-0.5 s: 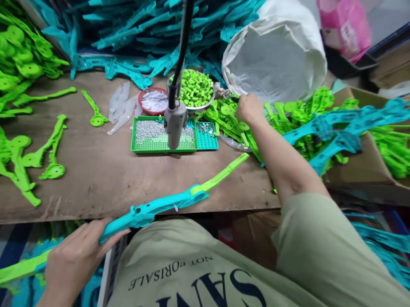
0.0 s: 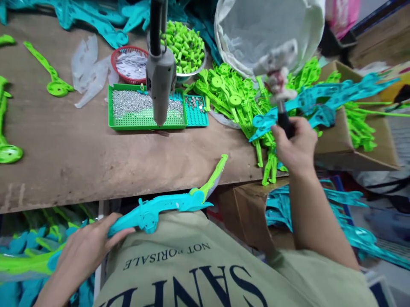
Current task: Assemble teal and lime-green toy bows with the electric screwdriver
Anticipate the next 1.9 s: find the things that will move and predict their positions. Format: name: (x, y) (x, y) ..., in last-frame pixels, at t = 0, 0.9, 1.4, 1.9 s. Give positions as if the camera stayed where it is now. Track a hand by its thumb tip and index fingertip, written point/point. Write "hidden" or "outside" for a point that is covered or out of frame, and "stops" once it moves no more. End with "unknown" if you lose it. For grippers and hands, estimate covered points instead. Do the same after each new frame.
assembled teal and lime toy bow: (149, 213) (154, 217) (166, 216) (178, 221)
cloth-wrapped hammer with black handle: (281, 96) (244, 191) hidden hidden
left hand: (126, 226)/(121, 223) (139, 229)/(130, 227) (140, 231)/(142, 219) (151, 223)/(160, 213)
right hand: (270, 128)/(276, 124) (250, 208)/(248, 193) unknown

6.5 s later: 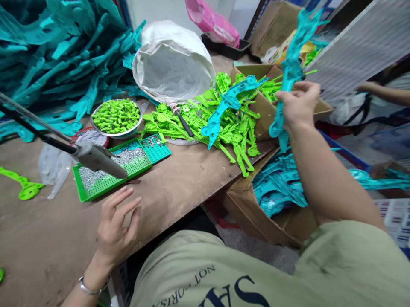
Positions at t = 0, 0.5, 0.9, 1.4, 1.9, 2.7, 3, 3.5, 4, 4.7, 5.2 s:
teal bow body half-shell: (291, 72) (257, 118) (189, 164) (180, 179) (151, 200) (143, 202) (143, 202) (143, 202) (143, 202) (141, 202) (141, 205)
thin wire harness with LEDs: hidden (253, 120) (192, 165) (174, 182) (149, 245) (176, 220) (163, 218) stops
small stack of button batteries: hidden hidden hidden hidden hidden hidden hidden hidden (162, 147) (162, 161) (156, 187)
left hand: (137, 207)/(141, 201) (177, 185)/(166, 159) (177, 191)/(175, 175) (153, 203)/(158, 198) (137, 272)/(151, 250) (175, 245)/(183, 237) (144, 222)/(132, 203) (146, 215)/(129, 199) (145, 216)/(128, 199) (143, 217)/(131, 202) (142, 219)/(130, 205)
right hand: (273, 93)/(288, 85) (226, 157)/(235, 146) (175, 197)/(180, 181) (166, 208)/(174, 195) (117, 229)/(130, 223) (187, 198)/(192, 205) (177, 162)/(174, 162) (168, 148)/(164, 145) (165, 147)/(165, 149) (159, 163)/(157, 163) (157, 184)/(154, 187)

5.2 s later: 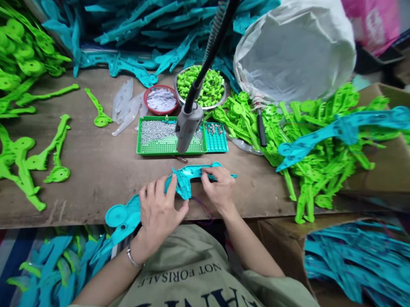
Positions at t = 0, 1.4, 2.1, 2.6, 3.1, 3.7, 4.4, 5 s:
teal bow body half-shell: (183, 181) (180, 181) (177, 180) (173, 179) stops
thin wire harness with LEDs: (202, 207) (202, 207) (202, 207) (202, 207) (195, 195) (197, 195) (195, 195) (204, 216)
small stack of button batteries: (206, 173) (200, 170) (199, 170) (195, 173) stops
left hand: (180, 195)/(175, 176) (178, 195)/(172, 177) (177, 195)/(172, 177) (175, 193)/(169, 174) (192, 200)/(195, 191) (198, 198)/(197, 193) (194, 198)/(192, 192) (167, 244)/(174, 243)
right hand: (205, 170)/(200, 171) (201, 170)/(197, 170) (200, 171)/(196, 171) (198, 192)/(197, 188) (199, 195)/(198, 194) (198, 194)/(197, 192) (196, 191)/(199, 190) (206, 186)/(208, 185)

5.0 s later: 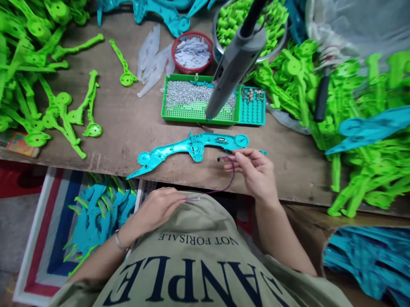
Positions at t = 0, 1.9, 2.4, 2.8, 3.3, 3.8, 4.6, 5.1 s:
teal bow body half-shell: (196, 145) (196, 145) (196, 145) (196, 145) (196, 145) (196, 145) (196, 145) (211, 155)
thin wire harness with LEDs: (224, 183) (249, 206) (221, 190) (200, 166) (190, 170) (199, 178) (205, 181) (231, 162)
left hand: (184, 201)/(190, 202) (243, 193)/(243, 193) (192, 181)/(197, 182) (162, 156)/(168, 151) (192, 162)/(189, 162) (202, 181)/(203, 179) (201, 189)/(211, 191) (192, 166)/(192, 147)

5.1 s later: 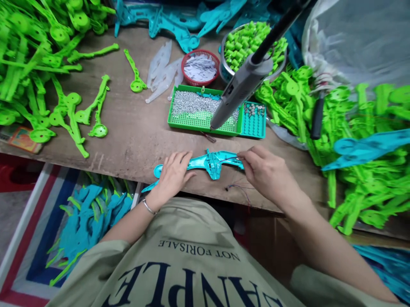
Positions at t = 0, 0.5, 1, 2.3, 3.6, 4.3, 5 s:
thin wire harness with LEDs: (236, 171) (234, 172) (233, 177) (212, 165) (212, 169) (215, 165) (216, 164)
left hand: (193, 172)/(195, 153) (191, 167)/(195, 156) (188, 168)/(192, 157) (191, 160)/(190, 163) (193, 164)/(193, 167) (189, 167)/(187, 169) (160, 154)/(157, 154)
right hand: (241, 159)/(237, 162) (234, 160)/(229, 163) (225, 160)/(222, 165) (219, 168)/(212, 165) (219, 174)/(215, 163) (222, 168)/(218, 163) (222, 167)/(217, 160)

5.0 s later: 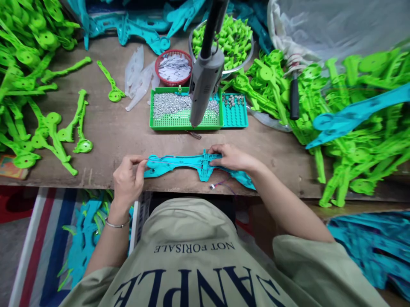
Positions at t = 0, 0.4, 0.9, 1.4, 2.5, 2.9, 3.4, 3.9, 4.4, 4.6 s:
thin wire harness with LEDs: (204, 161) (208, 163) (209, 163) (210, 163) (218, 164) (163, 169) (197, 154) (190, 152) (184, 153) (186, 153)
lime-green bow limb with round end: (81, 134) (81, 134) (81, 134) (81, 134) (81, 134) (81, 134) (87, 141) (63, 134) (152, 160) (155, 163)
second lime-green bow limb with round end: (73, 123) (73, 123) (73, 123) (73, 123) (73, 123) (73, 123) (75, 127) (3, 132) (17, 132) (17, 132)
left hand: (145, 161)/(143, 162) (145, 163)/(141, 164) (144, 162)/(141, 162) (137, 157)/(134, 161) (142, 159)/(143, 165) (154, 168)/(156, 167) (90, 142)/(82, 139) (80, 136)/(78, 137) (159, 158)/(153, 160) (163, 159)/(155, 162)
right hand: (211, 163)/(206, 157) (224, 169)/(225, 173) (224, 175)/(224, 177) (215, 181)/(217, 174) (229, 167)/(229, 163) (161, 169)/(161, 166) (193, 156)/(199, 154) (189, 154)/(193, 154) (183, 152)/(184, 153) (185, 153)/(186, 153)

